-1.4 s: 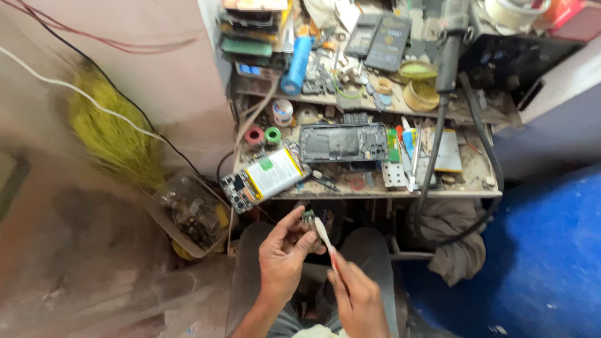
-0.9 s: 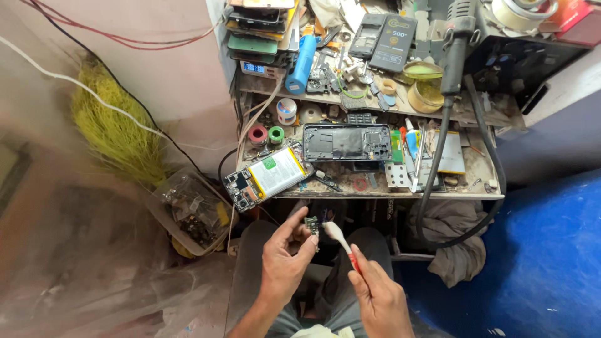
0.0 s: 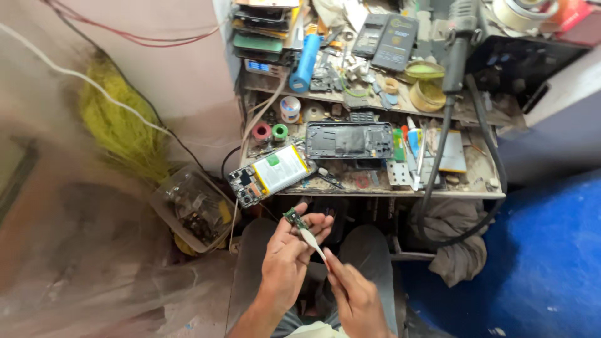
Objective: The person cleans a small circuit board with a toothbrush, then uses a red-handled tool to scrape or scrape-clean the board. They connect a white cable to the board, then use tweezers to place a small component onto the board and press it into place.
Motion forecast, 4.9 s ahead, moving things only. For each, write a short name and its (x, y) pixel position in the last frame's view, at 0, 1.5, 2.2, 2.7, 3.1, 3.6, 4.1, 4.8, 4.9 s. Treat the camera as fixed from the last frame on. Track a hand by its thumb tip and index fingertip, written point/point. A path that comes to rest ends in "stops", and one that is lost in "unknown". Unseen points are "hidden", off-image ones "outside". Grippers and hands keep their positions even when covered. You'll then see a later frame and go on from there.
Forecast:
small green circuit board: (297, 222) (298, 234) (295, 230) (325, 233) hidden hidden hidden hidden hidden
red and white toothbrush: (322, 255) (319, 252) (314, 246) (345, 229) (434, 162) (415, 146) (418, 142) (353, 206) (350, 217)
opened phone with yellow-edged battery: (271, 175) (271, 175) (271, 175) (271, 175) (275, 167) (271, 165) (262, 168) (287, 234) (302, 247)
left hand: (303, 237)/(305, 205) (284, 225)/(308, 217) (280, 223)/(304, 210) (312, 230)/(336, 213) (280, 189)/(255, 135) (269, 193)/(251, 133) (261, 196)/(236, 138) (286, 266)/(254, 220) (305, 279)/(275, 236)
right hand: (330, 275)/(328, 248) (326, 276)/(324, 251) (322, 272)/(320, 247) (331, 251)/(328, 252) (412, 173)/(411, 179) (399, 160)/(406, 160) (400, 154)/(411, 151) (331, 232)/(331, 217) (326, 240)/(324, 235)

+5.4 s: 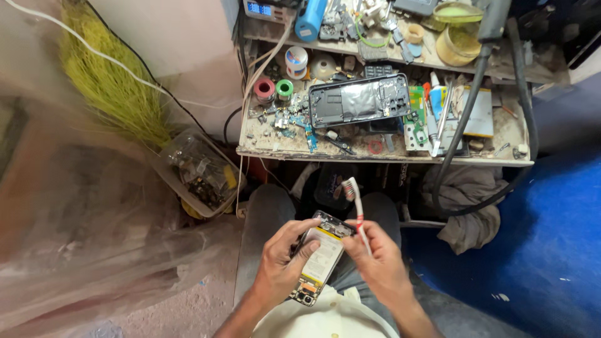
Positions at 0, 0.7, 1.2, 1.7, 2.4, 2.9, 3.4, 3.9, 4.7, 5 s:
red and white toothbrush: (360, 219) (354, 249) (351, 246) (346, 245) (367, 247) (364, 252) (382, 235) (372, 242) (350, 244) (351, 240)
opened phone with yellow-edged battery: (317, 258) (320, 261) (318, 261) (315, 261) (319, 263) (317, 267) (315, 290) (310, 294) (309, 304) (310, 308)
left hand: (317, 244)/(317, 222) (316, 248)/(312, 233) (315, 249)/(297, 223) (312, 247)/(294, 216) (308, 253)/(321, 234) (313, 252)/(302, 223) (315, 266)/(329, 236) (312, 268)/(321, 244) (315, 275)/(320, 245) (316, 279)/(321, 243)
right hand: (346, 239)/(343, 227) (364, 268)/(357, 240) (363, 263)/(354, 235) (363, 265)/(353, 240) (379, 264)/(370, 238) (377, 269)/(368, 247) (395, 246)/(388, 227) (388, 242)/(381, 232) (371, 238)/(358, 234) (369, 230)/(355, 225)

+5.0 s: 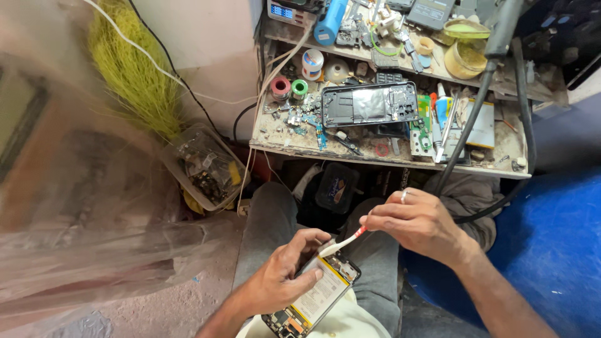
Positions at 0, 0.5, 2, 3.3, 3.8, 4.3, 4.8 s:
small green circuit board: hidden hidden hidden (269, 183) (269, 182) (312, 220) (336, 228)
red and white toothbrush: (359, 233) (452, 157) (432, 113) (429, 121) stops
opened phone with yellow-edged battery: (315, 298) (293, 271) (293, 266) (284, 129) stops
white charging cables: (262, 92) (262, 92) (262, 92) (262, 92) (262, 92) (262, 92) (244, 139)
left hand: (321, 271)/(327, 237) (289, 255)/(283, 219) (289, 249)/(281, 221) (286, 105)/(276, 88) (248, 114)/(242, 106) (261, 163)/(255, 143) (256, 179)/(257, 173)
right hand: (375, 226)/(362, 220) (449, 166)/(461, 143) (427, 126)/(440, 129) (279, 170)/(266, 178) (275, 164)/(266, 172) (318, 213)/(307, 212) (345, 224)/(334, 221)

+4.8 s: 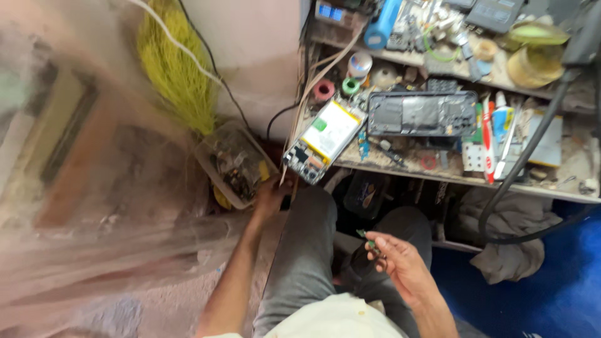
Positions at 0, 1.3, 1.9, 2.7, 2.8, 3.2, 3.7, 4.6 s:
small green circuit board: (370, 244) (374, 245) hidden hidden hidden (391, 240) (317, 250) (289, 259)
white charging cables: (289, 150) (216, 256) (257, 272) (352, 311) (340, 330) (318, 337) (329, 327) outside
left hand: (289, 185)/(290, 179) (248, 197)/(256, 196) (287, 213)/(302, 205) (301, 258)/(305, 247) (290, 248)/(298, 240) (309, 267)/(317, 264) (319, 280)/(323, 271) (281, 254)/(292, 256)
right hand: (381, 241)/(369, 237) (385, 247)/(374, 241) (309, 285)/(305, 287) (369, 228)/(356, 232) (367, 238)/(355, 243) (389, 259)/(387, 247) (327, 265)/(319, 261) (325, 268)/(321, 260)

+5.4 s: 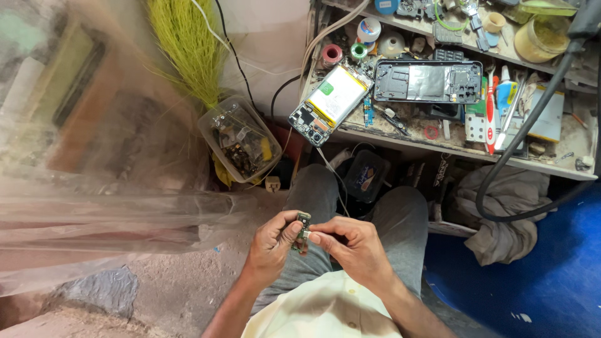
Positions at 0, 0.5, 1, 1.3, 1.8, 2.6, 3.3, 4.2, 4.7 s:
small green circuit board: (301, 231) (302, 232) (303, 232) (306, 233) (307, 227) (308, 223) (250, 211) (323, 230) (323, 228)
white charging cables: (341, 192) (342, 193) (342, 194) (342, 193) (342, 196) (344, 191) (354, 201) (355, 177) (343, 174)
left hand: (299, 225)/(308, 221) (299, 226)/(307, 220) (301, 226)/(310, 220) (305, 228)/(310, 220) (306, 232)/(306, 235) (308, 232)/(311, 234) (252, 214)/(256, 216) (323, 229)/(327, 234) (325, 229)/(327, 234)
right hand: (314, 238)/(311, 231) (317, 238)/(315, 232) (318, 239)/(316, 232) (318, 238)/(317, 232) (318, 238)/(319, 232) (317, 242)/(319, 230) (385, 234)/(387, 224) (537, 148)/(543, 140) (515, 91)/(521, 97)

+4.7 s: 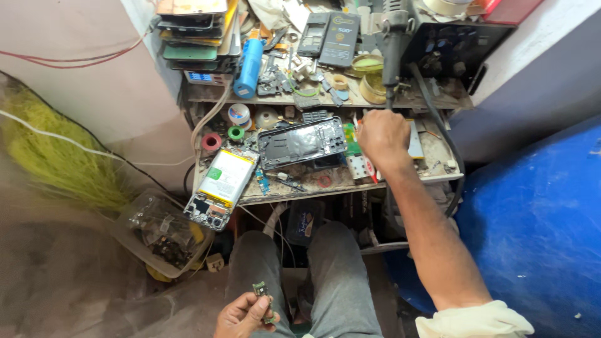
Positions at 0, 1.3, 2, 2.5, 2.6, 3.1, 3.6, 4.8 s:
small green circuit board: (263, 300) (268, 291) (271, 289) (269, 293) (270, 294) (274, 295) (277, 297) (282, 229)
red utility knife: hidden hidden hidden hidden hidden hidden (371, 120) (337, 293)
left hand: (264, 301)/(269, 303) (266, 292)/(274, 296) (267, 290)/(276, 293) (269, 291)/(275, 296) (269, 292)/(275, 298) (274, 296)/(280, 301) (277, 296)/(283, 304) (277, 227)/(286, 234)
right hand: (366, 127)/(373, 129) (353, 121)/(361, 121) (350, 126)/(366, 122) (344, 125)/(365, 120) (345, 122)/(364, 119) (353, 134)/(356, 132) (374, 69)/(372, 63) (338, 305)/(324, 262)

